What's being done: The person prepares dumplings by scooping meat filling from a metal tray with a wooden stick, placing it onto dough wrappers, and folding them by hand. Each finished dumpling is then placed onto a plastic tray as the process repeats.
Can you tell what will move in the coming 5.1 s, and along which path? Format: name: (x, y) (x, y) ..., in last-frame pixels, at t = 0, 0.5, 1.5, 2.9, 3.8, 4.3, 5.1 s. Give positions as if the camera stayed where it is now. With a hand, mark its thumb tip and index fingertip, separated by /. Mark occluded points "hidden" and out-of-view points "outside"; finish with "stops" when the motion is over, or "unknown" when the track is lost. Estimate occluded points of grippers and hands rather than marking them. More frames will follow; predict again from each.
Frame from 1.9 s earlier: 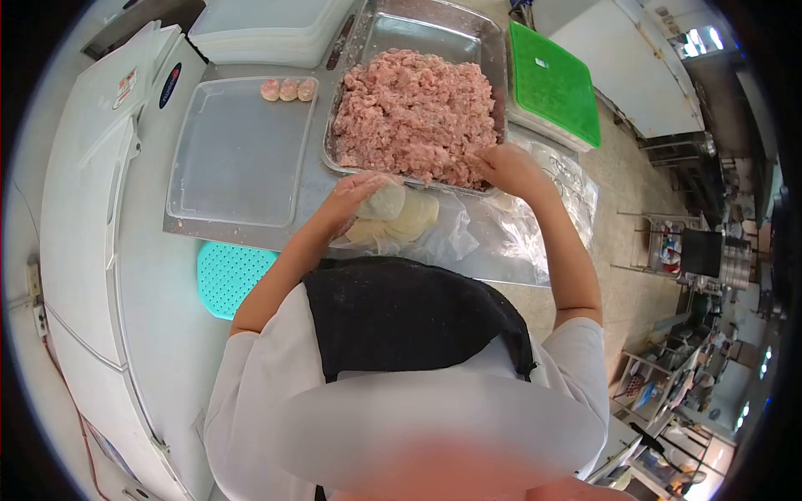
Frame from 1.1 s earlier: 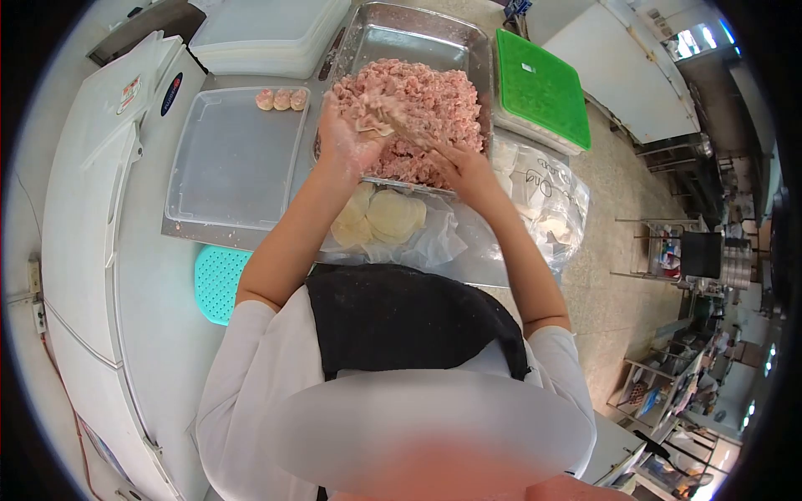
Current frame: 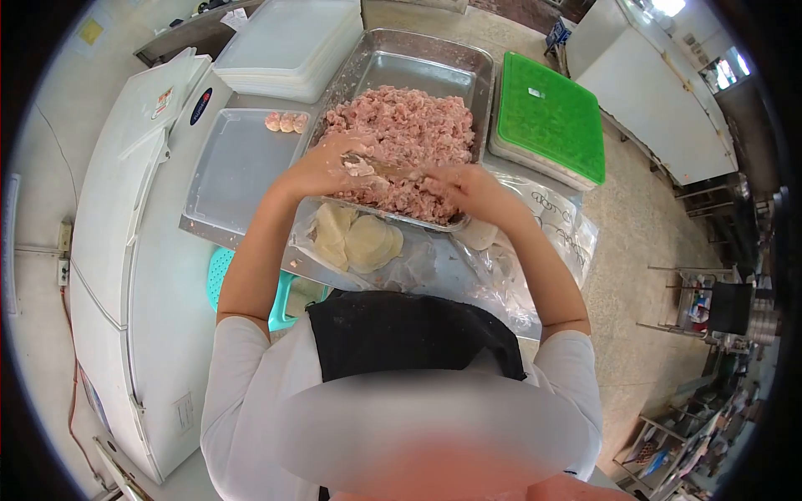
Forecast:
wooden stick: (401, 170) (433, 148) (261, 173) (387, 187) (390, 184) (349, 163) hidden
dumpling wrapper with meat filling: (357, 164) (350, 150) (259, 149) (264, 119) stops
left hand: (370, 184)/(369, 149) (368, 165)/(368, 133) (258, 177)/(265, 148) (266, 122)/(254, 96) (328, 235)/(331, 228) (308, 221)/(314, 214) (285, 221)/(291, 215)
right hand: (432, 187)/(422, 176) (465, 179)/(462, 165) (290, 191)/(288, 173) (417, 199)/(429, 205) (409, 189)/(413, 188) (387, 164)/(391, 165) (346, 185)/(361, 185)

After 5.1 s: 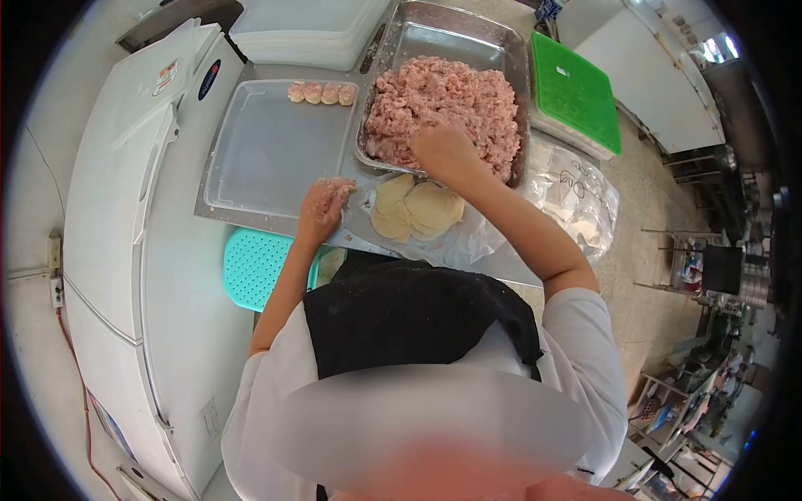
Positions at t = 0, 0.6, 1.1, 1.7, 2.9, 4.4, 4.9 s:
wooden stick: hidden hidden (442, 139) (470, 164) (433, 160) (413, 133) (426, 150)
dumpling wrapper with meat filling: hidden (364, 187) (380, 141) (382, 129) (357, 168) (319, 131) (349, 158)
left hand: (347, 191)/(351, 185) (359, 177)/(364, 171) (360, 127)/(371, 118) (340, 111)/(375, 107) (327, 149)/(350, 140) (280, 123)/(307, 110) (320, 141)/(346, 134)
right hand: (417, 151)/(431, 152) (442, 162)/(446, 161) (452, 152)/(447, 146) (503, 174)/(511, 180) (449, 162)/(453, 168) (449, 141)/(454, 143) (449, 162)/(443, 162)

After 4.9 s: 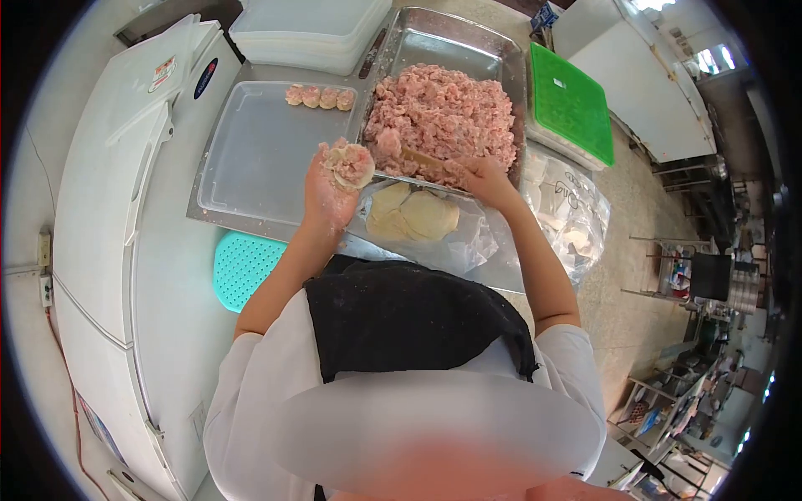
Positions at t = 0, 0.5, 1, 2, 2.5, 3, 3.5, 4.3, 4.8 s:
wooden stick: (425, 159) (459, 147) (428, 169) (501, 143) (465, 131) (486, 148) (390, 125) (440, 162) (452, 168)
dumpling wrapper with meat filling: (348, 165) (349, 143) (347, 155) (452, 122) (429, 123) (441, 137) (361, 115) (277, 93) (281, 94)
left hand: (320, 147)/(345, 141) (312, 129)/(341, 121) (321, 144)/(339, 134) (479, 152)/(482, 105) (450, 142)/(438, 122) (457, 157)/(449, 120) (382, 142)/(383, 101) (283, 99)/(269, 67) (310, 126)/(308, 101)
right hand: (447, 172)/(441, 172) (464, 175)/(463, 168) (454, 174)/(453, 177) (530, 169)/(515, 161) (502, 157)/(498, 144) (525, 175)/(517, 159) (447, 166)/(441, 145) (451, 200)/(446, 198) (475, 183)/(482, 189)

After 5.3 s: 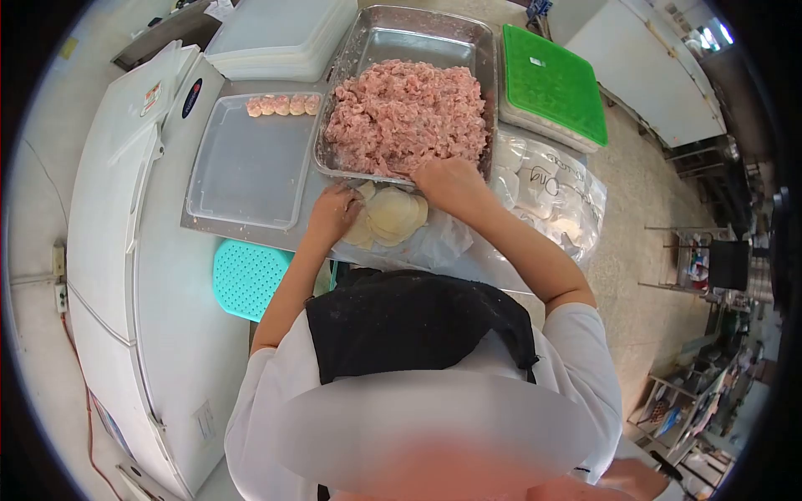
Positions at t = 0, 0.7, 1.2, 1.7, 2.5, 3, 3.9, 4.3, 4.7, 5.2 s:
wooden stick: (399, 173) (394, 162) (359, 167) (380, 131) (431, 122) (385, 145) (420, 118) (424, 122) (466, 105) (417, 128)
dumpling wrapper with meat filling: (362, 194) (350, 204) (346, 205) (352, 123) (381, 125) (324, 119) (360, 124) (382, 127) (396, 112) (385, 124)
left hand: (359, 205)/(359, 197) (337, 180)/(342, 179) (352, 204)/(361, 199) (316, 100)/(350, 90) (344, 91)/(386, 92) (335, 113)/(325, 89) (376, 148)/(375, 123) (399, 142)/(393, 116) (418, 128)/(411, 102) (401, 142)/(399, 112)
right hand: (430, 181)/(431, 181) (420, 170)/(424, 174) (380, 172)/(389, 174) (394, 147)/(391, 141) (470, 145)/(467, 128) (424, 139)/(432, 139) (462, 143)/(456, 130) (475, 148)/(469, 133) (503, 140)/(500, 128) (458, 153)/(451, 133)

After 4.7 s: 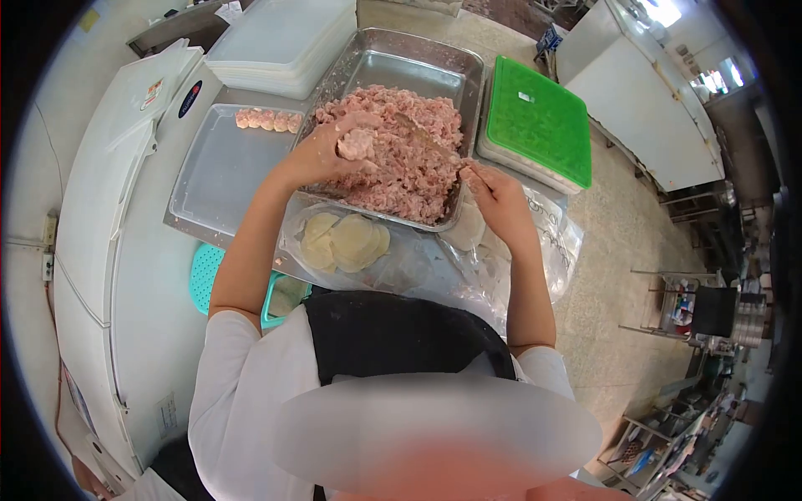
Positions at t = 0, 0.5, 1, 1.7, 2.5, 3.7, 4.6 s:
wooden stick: (431, 140) (380, 160) (417, 160) (413, 164) (412, 132) (325, 157) (357, 154)
dumpling wrapper with meat filling: (356, 144) (352, 153) (346, 146) (350, 147) (353, 146) (306, 140) (225, 138)
left hand: (374, 162)/(374, 134) (365, 173)/(369, 142) (363, 171)/(360, 144) (364, 171)/(358, 138) (363, 167)/(357, 133) (304, 172)/(319, 142) (212, 129)/(237, 122)
right hand: (464, 179)/(464, 165) (417, 189)/(413, 168) (452, 178)/(453, 167) (453, 180)/(448, 169) (459, 173)/(455, 157) (369, 183)/(365, 163) (367, 196)/(373, 182)

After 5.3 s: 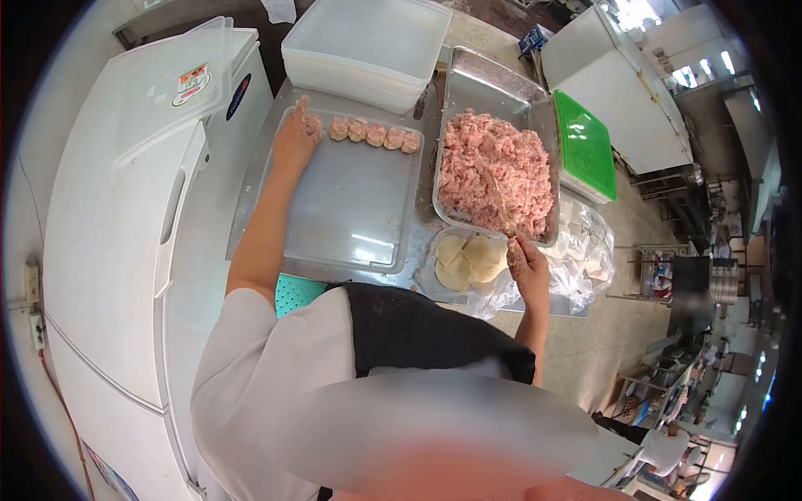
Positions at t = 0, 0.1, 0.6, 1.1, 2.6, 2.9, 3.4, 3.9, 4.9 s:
wooden stick: (496, 200) (494, 198) (480, 182) (531, 211) (513, 215) (524, 204) (498, 225) (510, 205) hidden
round dough wrapper: hidden hidden hidden hidden (470, 227) (449, 211) (425, 204) (460, 204) (434, 188)
left hand: (323, 130)/(307, 100) (324, 131)/(310, 96) (312, 134)/(313, 96) (333, 132)/(355, 105) (466, 211)/(469, 204) (440, 192)/(447, 185) (426, 190)/(425, 176) (447, 186)/(456, 175) (407, 170)/(429, 161)
right hand: (510, 243)/(506, 233) (508, 238)/(504, 227) (492, 226)/(493, 210) (554, 237)/(555, 234) (532, 224)/(531, 223) (546, 218)/(545, 219) (518, 235)/(518, 237) (527, 221)/(523, 220) (504, 207)/(505, 209)

